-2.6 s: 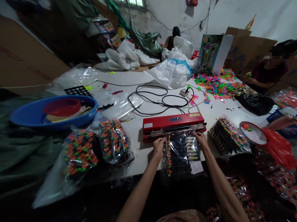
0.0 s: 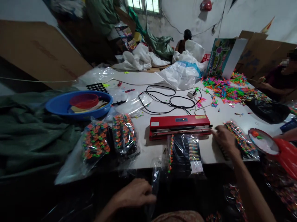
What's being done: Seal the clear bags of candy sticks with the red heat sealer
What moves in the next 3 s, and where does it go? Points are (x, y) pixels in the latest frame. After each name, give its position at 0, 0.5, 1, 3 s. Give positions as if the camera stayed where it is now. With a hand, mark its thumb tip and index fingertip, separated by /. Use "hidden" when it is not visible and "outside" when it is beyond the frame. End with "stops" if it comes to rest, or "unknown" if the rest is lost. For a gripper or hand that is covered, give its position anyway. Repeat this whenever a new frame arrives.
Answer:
clear bag of candy sticks: (184, 154) (192, 155) outside hidden
clear bag of candy sticks: (239, 141) (230, 146) hidden hidden
left hand: (156, 195)/(145, 200) (181, 152)/(177, 159) outside unknown
right hand: (210, 129)/(215, 131) (226, 141)/(229, 145) outside (162, 183)/(164, 185)

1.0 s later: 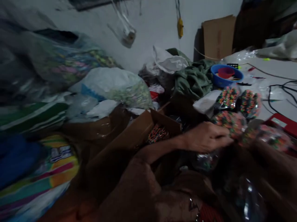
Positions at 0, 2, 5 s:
right hand: (242, 155)/(245, 161) (247, 160)/(244, 163) outside

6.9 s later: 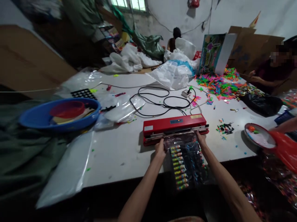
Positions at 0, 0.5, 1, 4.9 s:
clear bag of candy sticks: (187, 163) (183, 163) (179, 162) hidden

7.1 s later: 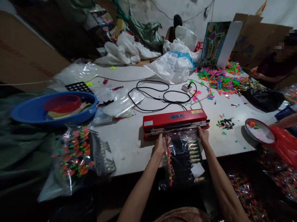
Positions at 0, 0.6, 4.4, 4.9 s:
clear bag of candy sticks: (183, 158) (183, 153) hidden (109, 142)
right hand: (198, 127)/(197, 134) (193, 124)/(194, 125) unknown

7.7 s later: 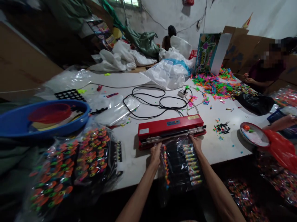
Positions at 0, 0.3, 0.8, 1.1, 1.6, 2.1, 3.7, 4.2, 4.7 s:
left hand: (161, 142)/(161, 147) (158, 143)/(160, 148) (158, 144)/(157, 145) (151, 147)/(152, 148) (159, 133)/(158, 134) (162, 135)/(160, 136) unknown

